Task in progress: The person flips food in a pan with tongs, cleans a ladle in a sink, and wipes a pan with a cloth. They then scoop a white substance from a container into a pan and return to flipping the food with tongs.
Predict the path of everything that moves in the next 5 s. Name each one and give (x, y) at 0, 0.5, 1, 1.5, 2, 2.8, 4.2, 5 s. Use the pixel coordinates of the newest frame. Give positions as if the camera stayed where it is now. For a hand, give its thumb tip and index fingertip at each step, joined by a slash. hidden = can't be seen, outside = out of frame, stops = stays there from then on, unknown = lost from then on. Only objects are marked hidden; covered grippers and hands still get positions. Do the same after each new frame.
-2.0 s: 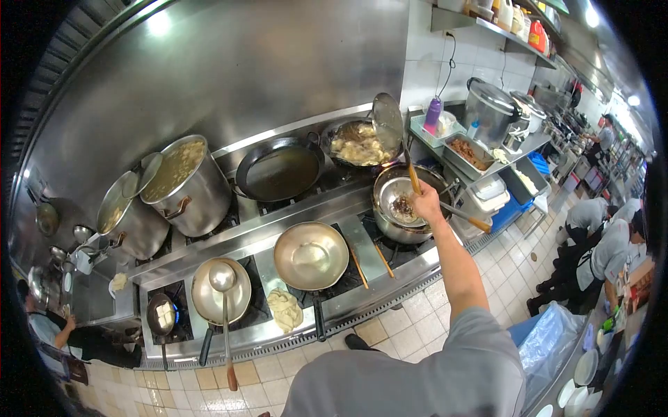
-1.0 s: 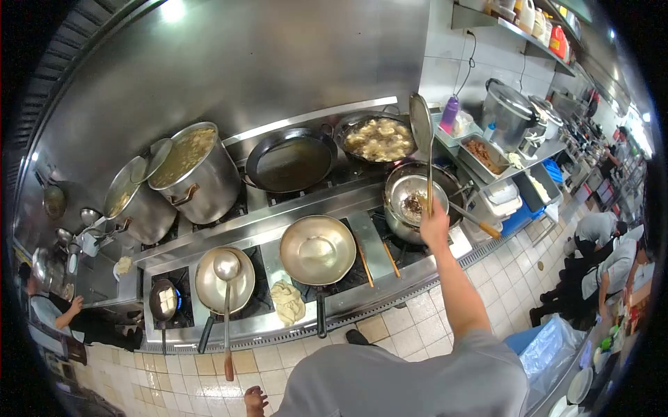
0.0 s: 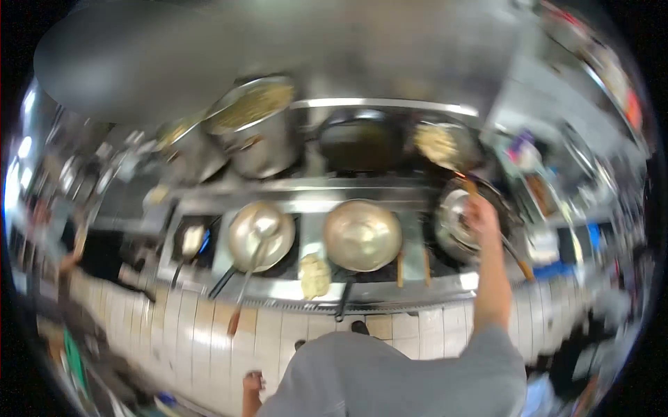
mesh skimmer with wooden handle: (447, 149) (459, 133) (497, 142) (473, 208) stops
left hand: (261, 373)/(262, 371) (261, 380)/(262, 382) (259, 370)/(259, 370) (257, 348)/(257, 348) (256, 369)/(259, 365) (254, 370)/(255, 367) (111, 310)/(116, 308) (102, 305)/(106, 306)
right hand: (472, 197)/(472, 200) (475, 193)/(472, 187) (489, 233)/(496, 219) (467, 301)/(470, 294) (524, 226)/(529, 217) (552, 234)/(552, 238) (171, 276)/(171, 282) (182, 284)/(181, 291)

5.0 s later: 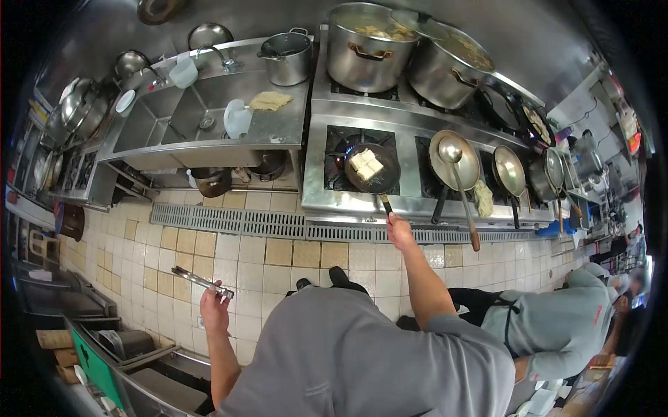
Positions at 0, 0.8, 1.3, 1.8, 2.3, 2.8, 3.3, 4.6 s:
metal tongs: (202, 283) (244, 281) (238, 273) (214, 278) (229, 273) (310, 228) (337, 203) (386, 169)
small black frying pan: (372, 168) (368, 160) (375, 158) (371, 155) (364, 155) stops
square tofu piece: (365, 173) (381, 168) (380, 168) (378, 166) (365, 163) stops
square tofu piece: (375, 166) (383, 161) (384, 161) (383, 163) (368, 156) stops
left hand: (212, 287)/(217, 286) (253, 288)/(257, 285) (247, 281)/(252, 279) (225, 285)/(230, 279) (241, 281)/(245, 277) (306, 238)/(309, 232) (323, 223)/(325, 218) (280, 299)/(277, 296)
right hand: (390, 212)/(388, 221) (395, 200)/(393, 209) (398, 201)/(397, 209) (391, 197)/(389, 205) (384, 199)/(385, 205) (317, 228)/(311, 227) (355, 206)/(353, 202) (398, 178)/(399, 169)

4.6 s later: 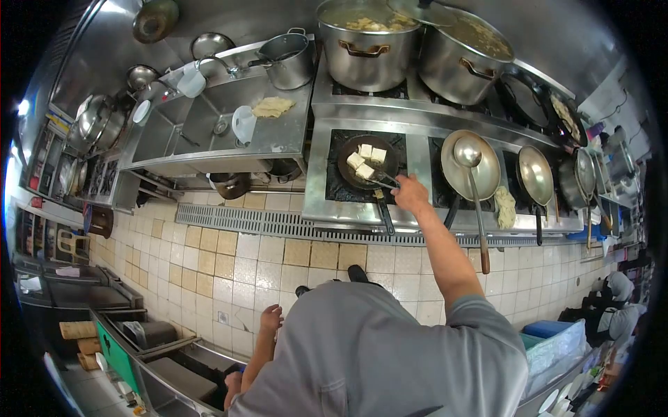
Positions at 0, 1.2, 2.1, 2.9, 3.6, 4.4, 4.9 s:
metal tongs: (384, 180) (383, 181) (410, 164) (396, 161) (396, 174) (407, 181) (366, 180)
left hand: (280, 307)/(279, 304) (284, 316)/(282, 314) (284, 319)/(282, 317) (288, 334)/(286, 330) (286, 326)/(285, 323) (286, 329)/(284, 326) (266, 330)/(266, 327)
right hand: (397, 191)/(399, 181) (396, 182)/(391, 192) (422, 174)/(423, 161) (409, 165)/(410, 157) (407, 177)/(404, 184) (416, 196)/(426, 186) (367, 187)/(378, 186)

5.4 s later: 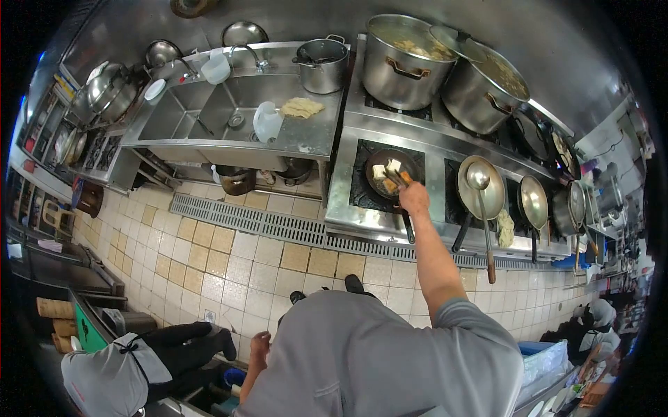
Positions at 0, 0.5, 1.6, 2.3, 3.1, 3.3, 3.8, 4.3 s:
metal tongs: (400, 180) (390, 185) (388, 186) (399, 174) (398, 171) (399, 176) (400, 190) (418, 179)
left hand: (270, 334)/(269, 332) (264, 330)/(265, 327) (251, 329)/(252, 327) (255, 333)/(255, 330) (255, 339)/(255, 337) (256, 337)/(256, 335) (253, 336)/(253, 334) (247, 341)/(248, 339)
right hand: (402, 189)/(410, 190) (387, 194)/(395, 198) (392, 189)/(381, 191) (401, 185)/(410, 183) (397, 179)/(404, 180) (407, 177)/(405, 179) (409, 192)/(403, 194) (430, 195)/(432, 193)

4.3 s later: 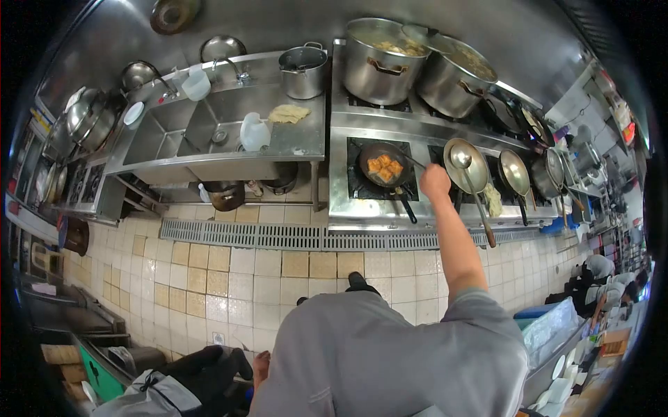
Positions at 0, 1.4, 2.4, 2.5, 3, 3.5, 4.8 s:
metal tongs: (414, 162) (555, 261) hidden hidden hidden hidden hidden
steel pan with black handle: (466, 166) (466, 166) (466, 166) (466, 166) (466, 166) (464, 168) (396, 212)
steel ladle with wooden handle: (473, 190) (473, 190) (473, 190) (473, 190) (473, 190) (491, 192) (423, 243)
left hand: (268, 352)/(268, 350) (341, 303)/(336, 301) (431, 325)/(423, 322) (433, 330)/(426, 327) (437, 329)/(428, 330) (471, 217)/(464, 214) (429, 287)/(428, 286)
right hand: (427, 174)/(428, 172) (551, 274)/(552, 273) (567, 206)/(567, 208) (571, 200)/(569, 201) (581, 195)/(578, 194) (520, 212)/(516, 215) (490, 282)/(488, 282)

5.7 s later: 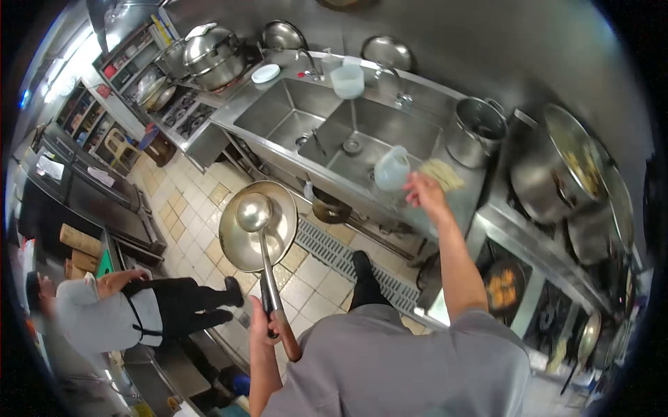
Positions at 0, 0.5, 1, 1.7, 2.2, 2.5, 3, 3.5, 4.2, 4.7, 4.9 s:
steel pan with black handle: (258, 226) (303, 127) (354, 124) (358, 129) (362, 129) (354, 138) (352, 125) (334, 143) (436, 394) (550, 342) (560, 325)
steel ladle with wooden handle: (266, 261) (289, 178) (342, 160) (366, 162) (359, 156) (355, 152) (363, 172) (374, 313) (346, 406) (356, 402) (366, 404)
left hand: (248, 296)/(276, 298) (277, 164)/(296, 172) (320, 126)/(327, 141) (320, 137)/(317, 141) (322, 142)/(313, 145) (308, 141)/(305, 144) (300, 139)/(299, 136) (267, 174)/(271, 164) (372, 375)/(376, 369) (525, 371)/(518, 374) (536, 359)/(524, 366)
right hand: (414, 174)/(407, 178) (405, 96)/(406, 99) (342, 137)/(342, 146) (325, 143)/(329, 144) (329, 132)/(328, 135) (319, 149)/(322, 151) (312, 200)/(331, 184) (342, 364)/(345, 367) (304, 407)/(299, 409) (307, 406)/(301, 406) (317, 411)/(309, 410)

